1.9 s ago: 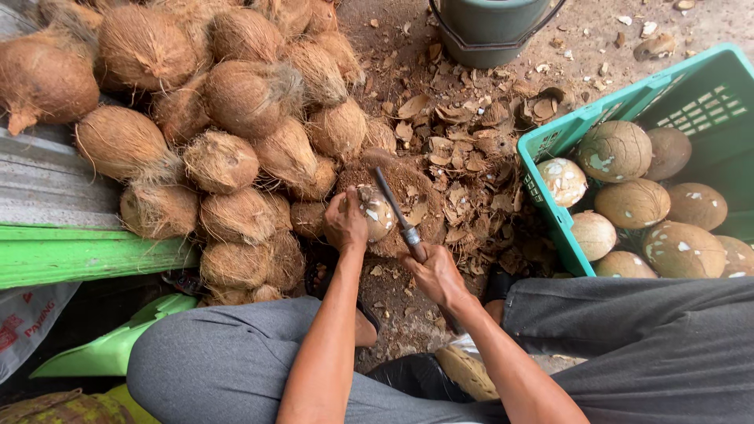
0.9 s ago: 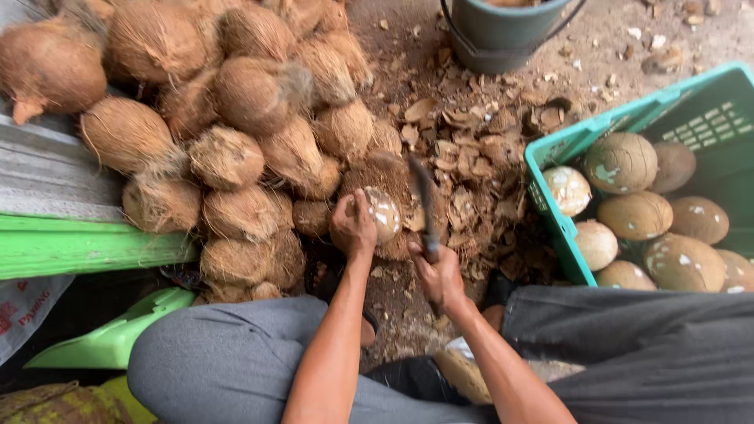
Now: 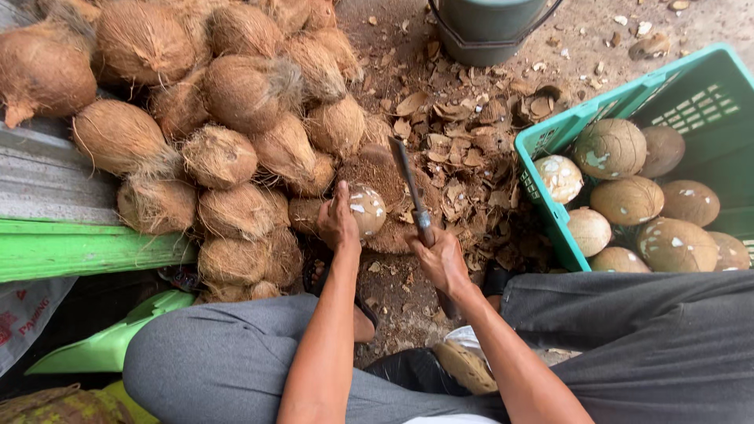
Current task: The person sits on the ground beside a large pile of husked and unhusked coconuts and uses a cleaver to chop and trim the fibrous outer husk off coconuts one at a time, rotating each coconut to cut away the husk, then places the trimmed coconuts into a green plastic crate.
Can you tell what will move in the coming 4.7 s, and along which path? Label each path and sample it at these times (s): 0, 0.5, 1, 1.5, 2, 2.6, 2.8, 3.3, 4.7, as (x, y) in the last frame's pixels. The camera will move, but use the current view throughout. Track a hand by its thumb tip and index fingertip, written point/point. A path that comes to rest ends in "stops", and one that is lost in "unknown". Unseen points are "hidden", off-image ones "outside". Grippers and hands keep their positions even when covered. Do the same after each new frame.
cleaver with wooden handle: (422, 219) (426, 227) (443, 204) (418, 226) (436, 219) (420, 222) (431, 212) (433, 211) (441, 203)
smooth coconut with white patches: (360, 211) (360, 208) (359, 203) (364, 208) (366, 206) (374, 200) stops
left hand: (339, 183)/(346, 205) (378, 195)/(328, 188) (346, 171)/(342, 180) (343, 180)/(343, 198) (350, 182)/(340, 196) (368, 168)/(358, 176) stops
right hand: (412, 240)/(415, 251) (419, 242)/(423, 252) (427, 221)/(436, 235) (416, 244)/(416, 253) (430, 236)/(429, 244) (412, 235)/(430, 250) (415, 228)/(428, 246) (419, 228)/(425, 241) (425, 221)/(437, 235)

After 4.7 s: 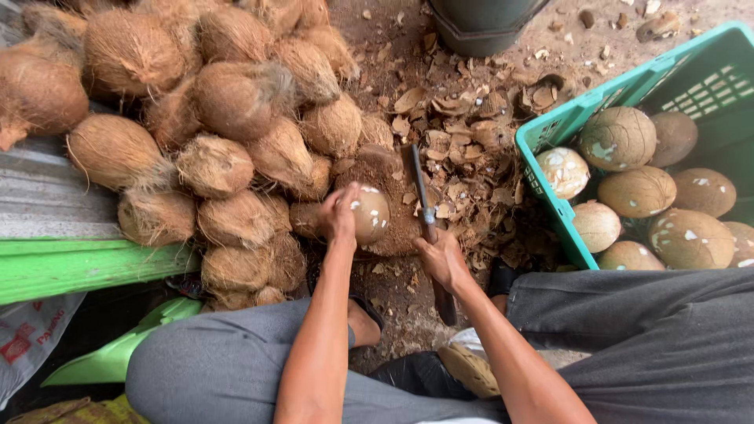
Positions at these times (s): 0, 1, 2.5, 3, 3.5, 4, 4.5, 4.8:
cleaver with wooden handle: (428, 217) (418, 231) (446, 218) (448, 217) (456, 216) (470, 206) (463, 206) (448, 214)
smooth coconut with white patches: (363, 214) (369, 215) (394, 196) (393, 196) (395, 195) (381, 203) (395, 197) (396, 198)
left hand: (357, 183)/(348, 188) (364, 183)/(350, 186) (393, 164)/(384, 170) (394, 165)/(384, 174) (421, 197)/(377, 168) (382, 175)/(377, 176) (392, 169)/(391, 175) (393, 170)/(394, 178)
right hand: (412, 235)/(425, 249) (411, 253)/(428, 264) (433, 229)/(442, 244) (440, 235)/(448, 248) (441, 237)/(453, 253) (457, 227)/(468, 244) (442, 224)/(449, 240) (438, 234)/(446, 248)

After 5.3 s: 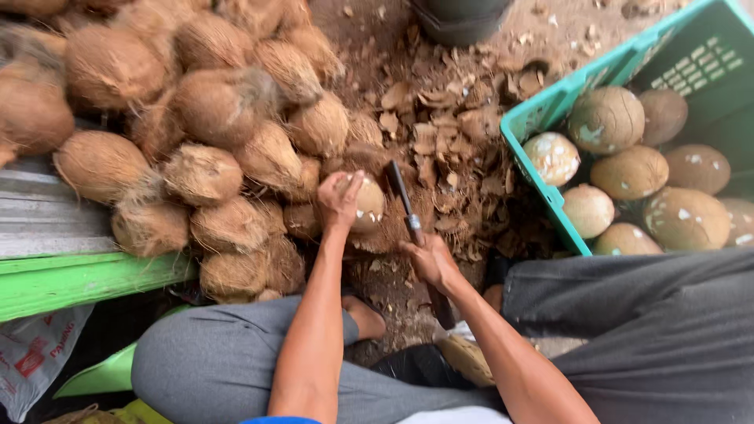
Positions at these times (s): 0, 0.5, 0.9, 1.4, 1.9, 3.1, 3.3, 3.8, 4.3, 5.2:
cleaver with wooden handle: (412, 223) (421, 224) (416, 227) (428, 225) (430, 229) (419, 218) (413, 226) (424, 221) (423, 229) (417, 232)
smooth coconut with white patches: (358, 203) (366, 209) (370, 210) (368, 212) (367, 214) (349, 213) (348, 213) (357, 203) (372, 210) (372, 213)
left hand: (357, 173)/(347, 179) (347, 177)/(351, 195) (359, 164)/(359, 184) (361, 178)/(359, 188) (362, 182)/(360, 186) (340, 192)/(325, 192) (351, 192)/(331, 190) (347, 176)/(340, 181) (361, 181)/(363, 190) (361, 183)/(361, 188)
right hand: (401, 242)/(414, 252) (415, 243)/(417, 254) (416, 246)/(428, 255) (424, 252)/(447, 252) (428, 260)/(445, 259) (420, 245)/(434, 255) (417, 251)/(432, 258) (416, 242)/(427, 255) (423, 248)/(425, 257) (422, 246)/(425, 256)

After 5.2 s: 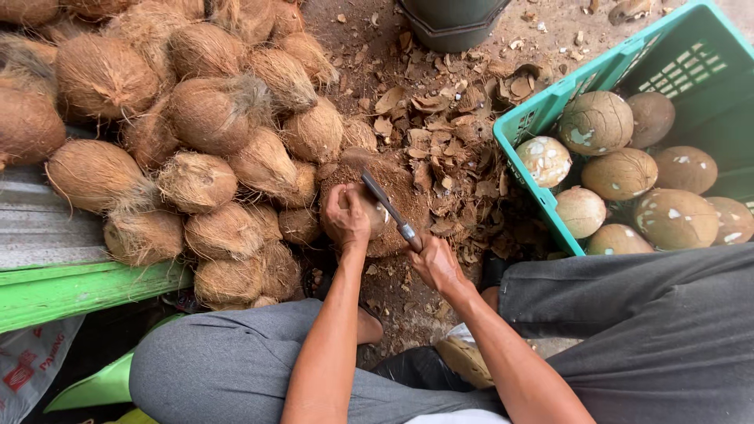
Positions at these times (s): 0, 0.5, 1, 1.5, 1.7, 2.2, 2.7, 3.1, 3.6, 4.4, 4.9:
cleaver with wooden handle: (406, 232) (416, 232) (417, 234) (420, 227) (427, 230) (434, 208) (396, 229) (392, 250) (447, 223) (389, 227) (380, 215)
smooth coconut with white patches: (362, 214) (363, 217) (361, 224) (387, 202) (457, 171) (605, 162) stops
hairy brown coconut with grey tuft: (216, 117) (216, 117) (216, 117) (216, 117) (216, 117) (216, 117) (216, 117) (216, 117) (216, 117) (230, 85) (190, 48)
left hand: (351, 185)/(351, 190) (353, 187)/(345, 198) (355, 208)/(342, 206) (362, 196)/(372, 175) (453, 165)/(435, 140) (636, 175)/(612, 129) (670, 404)/(748, 339) unknown
right hand: (412, 246)/(414, 256) (419, 252)/(423, 259) (407, 253)/(423, 266) (405, 244)/(421, 259) (411, 239)/(420, 253) (421, 223)/(435, 237) (386, 246)/(404, 258) (386, 274)/(401, 285) (423, 242)/(434, 253) (393, 244)/(398, 253) (377, 235)/(387, 245)

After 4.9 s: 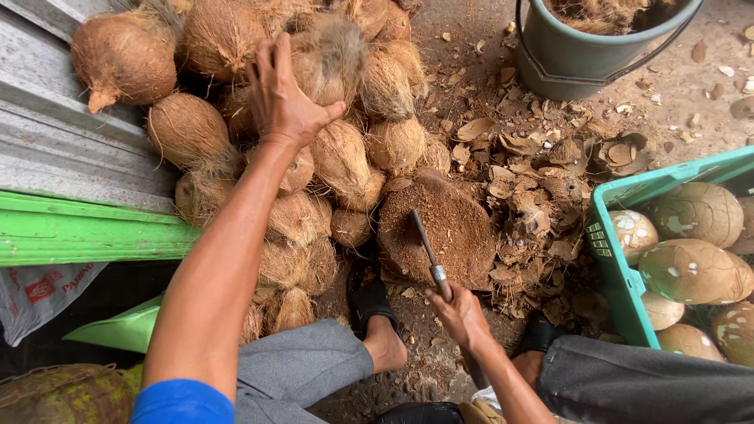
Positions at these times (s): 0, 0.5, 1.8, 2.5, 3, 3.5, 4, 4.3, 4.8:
cleaver with wooden handle: (438, 273) (547, 276) outside outside outside outside (561, 326) (526, 295) (567, 282)
hairy brown coconut with grey tuft: (312, 71) (426, 249) (417, 239) (408, 241) (407, 248) (406, 252) (424, 254) (437, 257) (439, 250)
left hand: (340, 105)/(279, 35) (445, 284)/(414, 226) (448, 275)/(403, 218) (436, 277)/(385, 223) (441, 284)/(389, 225) (433, 285)/(366, 229) (412, 229)/(402, 233) (419, 229)/(415, 236) (414, 222)/(414, 233)
right hand: (431, 293)/(437, 305) (526, 300)/(535, 307) outside outside outside outside (522, 349)/(527, 338) (507, 321)/(502, 323) (515, 300)/(513, 308)

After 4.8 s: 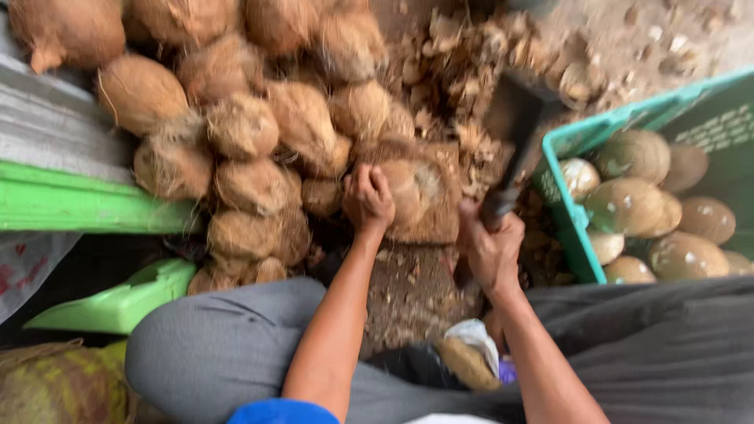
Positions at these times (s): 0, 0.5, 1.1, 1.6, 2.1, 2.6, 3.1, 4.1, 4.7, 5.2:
cleaver with wooden handle: (500, 203) (431, 235) (443, 228) (441, 219) (426, 223) (435, 224) (441, 215) (443, 209) stops
hairy brown coconut with grey tuft: (398, 194) (384, 207) (388, 191) (384, 193) (370, 200) (373, 199) (361, 201) (365, 183) (373, 189) (375, 187)
tuft of coconut husk fibre: hidden hidden hidden hidden hidden hidden hidden (391, 240) (416, 332) outside
left hand: (374, 168)/(375, 179) (377, 179)/(360, 179) (385, 162)/(379, 174) (384, 167)/(363, 169) (362, 181)/(357, 175) (390, 192)/(355, 165) (374, 195)/(349, 166) (391, 170)/(343, 138) (397, 168)/(350, 159) (394, 166)/(354, 161)
right hand: (460, 223)/(459, 230) (424, 258)/(428, 266) (434, 237)/(441, 252) (425, 239)/(439, 254) (416, 245)/(421, 254) (427, 250)/(428, 258) (437, 231)/(447, 201) (405, 254)/(416, 262) (427, 351)/(437, 343) outside

